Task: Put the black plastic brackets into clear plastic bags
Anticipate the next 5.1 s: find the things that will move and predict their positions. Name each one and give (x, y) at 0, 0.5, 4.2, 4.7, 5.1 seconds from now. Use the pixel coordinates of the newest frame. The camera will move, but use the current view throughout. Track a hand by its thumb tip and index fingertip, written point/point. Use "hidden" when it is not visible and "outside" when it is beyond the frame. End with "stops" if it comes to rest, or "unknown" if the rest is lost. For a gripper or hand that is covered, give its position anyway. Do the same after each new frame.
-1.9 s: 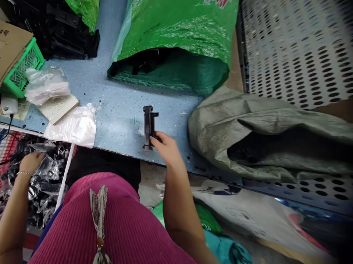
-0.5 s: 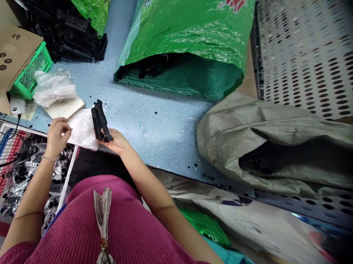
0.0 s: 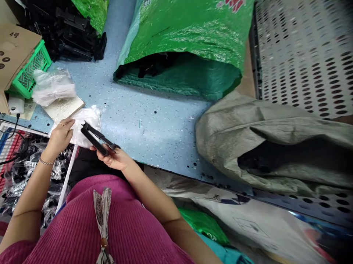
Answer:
black plastic bracket: (99, 139) (98, 131) hidden hidden hidden
black plastic bracket: hidden hidden (112, 97) (144, 133) (149, 124)
left hand: (72, 129)/(77, 121) (70, 135)/(76, 122) (110, 97)/(106, 88) (142, 140)/(136, 132) (147, 124)/(142, 128)
right hand: (98, 144)/(91, 146) (98, 136)/(89, 139) (150, 110)/(150, 100) (147, 123)/(143, 115) (146, 139)/(140, 143)

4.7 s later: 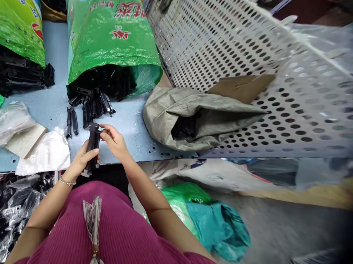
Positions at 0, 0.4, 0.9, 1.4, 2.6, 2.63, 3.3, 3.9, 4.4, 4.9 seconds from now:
black plastic bracket: (93, 147) (99, 137) (115, 145) (114, 139) (114, 139) (114, 139) (114, 139) (114, 139) (114, 139) (116, 145)
black plastic bracket: (106, 103) (106, 103) (106, 100) (99, 133) hidden hidden (112, 140) stops
black plastic bracket: hidden hidden hidden hidden (99, 127) (101, 128) (97, 134) (93, 140) stops
black plastic bracket: hidden hidden hidden hidden hidden hidden (92, 136) (84, 125) (88, 131) (87, 143)
left hand: (100, 150)/(98, 143) (103, 135)/(102, 138) (111, 147)/(103, 152) (98, 124)/(100, 118) (98, 125)/(100, 122) (100, 126)/(101, 123) (92, 130)/(94, 131) (74, 122)/(86, 122) (88, 127)/(88, 123) (91, 137)/(86, 134)
right hand: (99, 135)/(97, 129) (105, 147)/(106, 151) (104, 103)/(109, 99) (108, 128)/(109, 130) (108, 134)/(105, 136) (108, 132)/(106, 135) (97, 150)/(102, 155) (91, 120)/(86, 133) (95, 117)/(97, 126) (109, 146)/(115, 134)

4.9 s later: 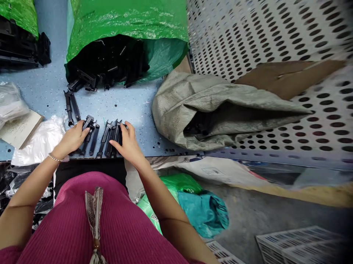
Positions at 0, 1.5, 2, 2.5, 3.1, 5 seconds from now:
black plastic bracket: (119, 139) (127, 134) (130, 125) (131, 130) stops
black plastic bracket: (86, 133) (93, 133) stops
black plastic bracket: (72, 106) (71, 134) (84, 131) (78, 137) (35, 144) hidden
clear plastic bag: hidden hidden hidden (45, 143) (41, 151) hidden
left hand: (90, 128)/(85, 123) (73, 127)/(68, 116) (81, 124)/(82, 117) (63, 147)/(60, 146) (49, 152)/(45, 155) unknown
right hand: (111, 138)/(118, 124) (83, 146)/(89, 150) (124, 129)/(129, 118) (84, 152)/(83, 143) (55, 150)/(57, 149) (103, 138)/(105, 130)

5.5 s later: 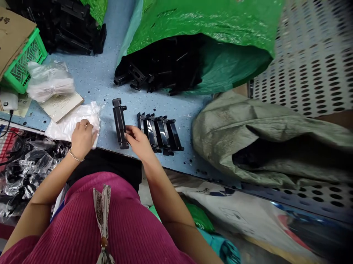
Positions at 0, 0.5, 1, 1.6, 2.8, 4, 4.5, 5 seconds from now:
black plastic bracket: (160, 134) (160, 134) (160, 134) (160, 134) (160, 134) (160, 134) (160, 134) (149, 131)
black plastic bracket: (147, 130) (147, 130) (147, 130) (147, 130) (145, 131) (96, 139) (53, 164) hidden
black plastic bracket: (120, 123) (112, 114) (105, 116) (100, 136) hidden hidden hidden hidden
clear plastic bag: hidden hidden hidden hidden (75, 126) (78, 126) (50, 162) hidden
left hand: (97, 130)/(94, 130) (90, 128)/(90, 129) (73, 126)/(67, 127) (77, 137)/(79, 116) (48, 137)/(43, 141) (75, 132)/(83, 115) (58, 166)/(61, 157) (65, 138)/(61, 145)
right hand: (123, 133)/(121, 128) (112, 127)/(112, 127) (103, 128)/(108, 127) (101, 143)/(94, 144) (147, 140)/(149, 130) (99, 146)/(94, 149) (110, 152)/(104, 142) (153, 140)/(155, 134)

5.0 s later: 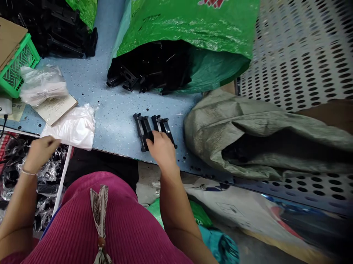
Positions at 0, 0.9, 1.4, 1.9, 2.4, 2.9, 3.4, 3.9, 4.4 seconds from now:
black plastic bracket: (143, 131) (92, 122) (100, 120) (93, 118) (93, 123) (97, 131) (96, 144) (37, 166) hidden
clear plastic bag: (72, 128) (73, 128) (74, 127) (76, 129) (74, 130) (78, 131) (77, 133) (39, 166) hidden
left hand: (61, 141)/(58, 148) (84, 137)/(78, 128) (83, 131)/(84, 123) (80, 130)/(71, 125) (71, 133)/(77, 133) (67, 128)/(74, 121) (76, 145)/(84, 127) (43, 167)/(40, 168) (69, 147)/(65, 150)
right hand: (148, 139)/(149, 134) (96, 133)/(98, 133) (101, 132)/(102, 132) (94, 131)/(94, 131) (98, 134)/(95, 136) (102, 139)/(100, 138) (94, 148)/(90, 150) (108, 152)/(103, 146) (165, 139)/(167, 137)

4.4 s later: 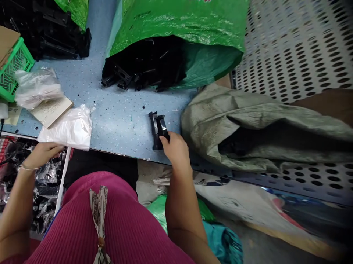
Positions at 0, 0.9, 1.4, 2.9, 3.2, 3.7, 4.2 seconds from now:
black plastic bracket: (159, 130) (95, 121) (82, 148) hidden hidden hidden hidden
black plastic bracket: hidden hidden hidden (123, 71) (125, 67) (129, 114) (123, 116)
left hand: (66, 148)/(62, 152) (65, 133)/(69, 132) (58, 144)/(58, 122) (77, 151)/(73, 153) (95, 149)/(100, 147) (128, 109)/(125, 104) (121, 107)/(120, 113)
right hand: (162, 137)/(163, 134) (92, 128)/(94, 131) (88, 150)/(85, 154) (125, 95)/(125, 85) (125, 74)/(126, 72) (133, 107)/(131, 109) (129, 115)/(125, 126)

